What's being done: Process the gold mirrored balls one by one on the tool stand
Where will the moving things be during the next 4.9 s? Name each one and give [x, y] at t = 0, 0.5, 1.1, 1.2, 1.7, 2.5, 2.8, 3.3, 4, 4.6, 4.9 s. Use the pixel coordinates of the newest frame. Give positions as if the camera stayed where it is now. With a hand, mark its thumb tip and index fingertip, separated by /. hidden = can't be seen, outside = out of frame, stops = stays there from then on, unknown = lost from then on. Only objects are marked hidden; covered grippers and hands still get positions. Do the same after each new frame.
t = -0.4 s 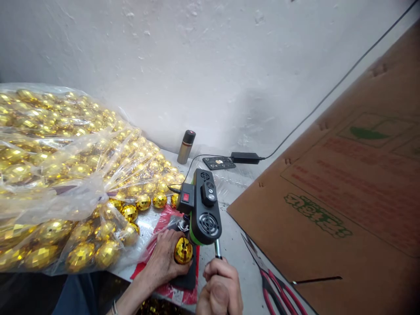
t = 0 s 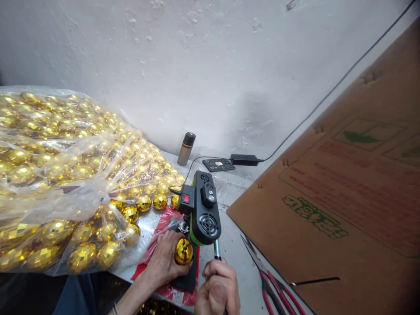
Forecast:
drill press lever with black grip: [220, 273] [216, 273] [241, 282] [234, 284] [228, 287] [232, 285] [233, 286] [221, 276] [220, 275] [219, 274] [213, 269]
gold mirrored ball: [183, 252] [183, 250] [184, 257] [186, 286] hidden hidden hidden hidden hidden hidden hidden
gold mirrored ball: [159, 202] [159, 202] [159, 202] [159, 202] [161, 201] [179, 246] [184, 251] stops
left hand: [185, 261]/[185, 245] [187, 260]/[186, 241] [185, 281]/[185, 245] [175, 259]/[175, 227] [165, 208]/[169, 197] [183, 250]/[178, 232] [184, 257]/[183, 237] [182, 263]/[184, 245] [185, 262]/[186, 243] stops
right hand: [218, 279]/[201, 289] [213, 278]/[198, 291] [225, 257]/[211, 273] [227, 258]/[209, 275] [221, 266]/[206, 284] [223, 262]/[210, 281] [223, 263]/[210, 279] [220, 275]/[202, 294] [219, 278]/[201, 292] [219, 276]/[202, 290] [208, 277]/[194, 287]

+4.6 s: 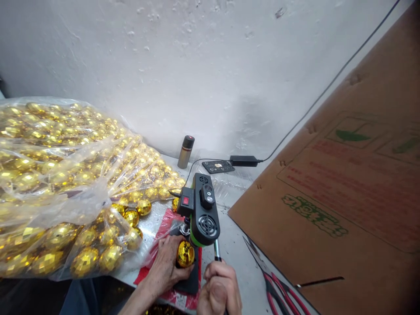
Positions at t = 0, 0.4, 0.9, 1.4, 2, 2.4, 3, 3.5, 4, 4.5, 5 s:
drill press lever with black grip: [220, 275] [214, 270] [219, 273] [227, 277] [235, 282] [234, 283] [232, 284] [222, 276] [221, 276] [220, 276] [213, 275]
gold mirrored ball: [185, 254] [184, 253] [177, 267] hidden hidden hidden hidden hidden hidden hidden hidden
gold mirrored ball: [144, 207] [144, 207] [144, 207] [144, 205] [171, 241] [172, 246] [186, 254] stops
left hand: [187, 266]/[187, 246] [189, 267]/[188, 246] [182, 283]/[182, 248] [149, 211]/[155, 200] [171, 234]/[166, 226] [175, 246]/[168, 232] [189, 261]/[185, 241] [186, 264]/[186, 242] stops
right hand: [219, 277]/[203, 291] [210, 279]/[196, 290] unknown

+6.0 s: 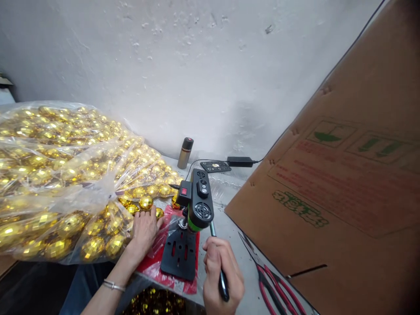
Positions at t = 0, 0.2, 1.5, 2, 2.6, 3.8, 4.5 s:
gold mirrored ball: [156, 214] [162, 216] [184, 245] [184, 245] [184, 246] [172, 265] hidden
gold mirrored ball: [146, 202] [146, 202] [146, 202] [146, 202] [146, 202] [146, 202] [169, 213]
left hand: [160, 216]/[155, 210] [167, 219]/[164, 210] [185, 257]/[186, 241] [185, 260]/[186, 243] [186, 260]/[186, 241] [178, 280]/[173, 239] [169, 217]/[167, 209]
right hand: [211, 247]/[203, 262] [211, 246]/[203, 262] [215, 254]/[202, 270] [212, 258]/[199, 271] [212, 261]/[199, 273] unknown

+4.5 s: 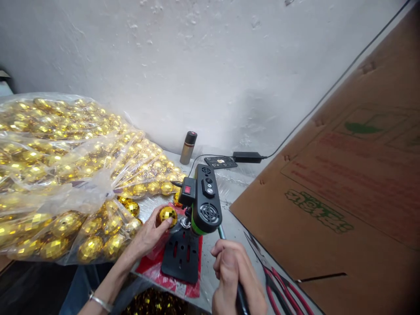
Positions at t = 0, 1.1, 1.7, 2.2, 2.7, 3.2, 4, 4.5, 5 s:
drill press lever with black grip: [232, 270] [237, 269] [235, 270] [229, 268] [224, 266] [219, 264] [209, 265] [239, 266] [228, 272]
gold mirrored ball: [168, 216] [184, 242] [185, 245] [186, 247] [186, 247] [186, 246] [186, 247] [183, 257] hidden
left hand: [170, 216]/[168, 207] [184, 253]/[183, 230] [187, 256]/[188, 239] [186, 260]/[188, 241] [188, 258]/[188, 240] [188, 258]/[189, 238] [189, 258]/[189, 237] [187, 273]/[186, 242] [141, 212]/[141, 208]

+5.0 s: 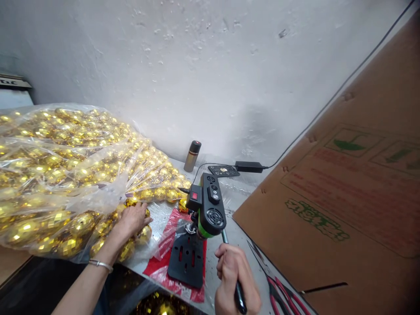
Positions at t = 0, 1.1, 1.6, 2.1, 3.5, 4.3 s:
drill press lever with black grip: [233, 271] [236, 272] [241, 267] [239, 269] [226, 269] [226, 273]
gold mirrored ball: [142, 213] [180, 236] [187, 247] [191, 249] stops
left hand: [147, 217]/[147, 212] [182, 243]/[179, 223] [186, 260]/[187, 237] [188, 262]/[191, 243] [191, 266]/[191, 247] [192, 265]/[193, 244]
right hand: [226, 252]/[215, 269] [227, 251]/[217, 268] [233, 244]/[222, 264] [231, 247]/[221, 266] [222, 269]/[209, 282] [223, 268]/[209, 280]

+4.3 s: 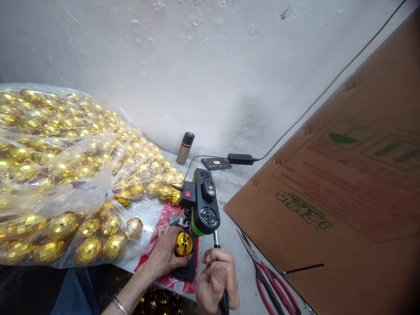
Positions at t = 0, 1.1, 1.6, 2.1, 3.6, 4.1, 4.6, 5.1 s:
drill press lever with black grip: [220, 267] [228, 267] [225, 267] [233, 266] [223, 265] [220, 263] stops
gold mirrored ball: [183, 244] [163, 283] hidden hidden hidden hidden hidden hidden
gold mirrored ball: [134, 227] hidden [138, 221] hidden [183, 243] stops
left hand: [185, 256]/[185, 236] [147, 219]/[146, 215] [142, 224]/[145, 216] unknown
right hand: [216, 262]/[202, 274] [223, 246]/[209, 266] [219, 250]/[207, 270] [225, 243]/[214, 265] [218, 258]/[205, 273] [218, 263]/[201, 272] stops

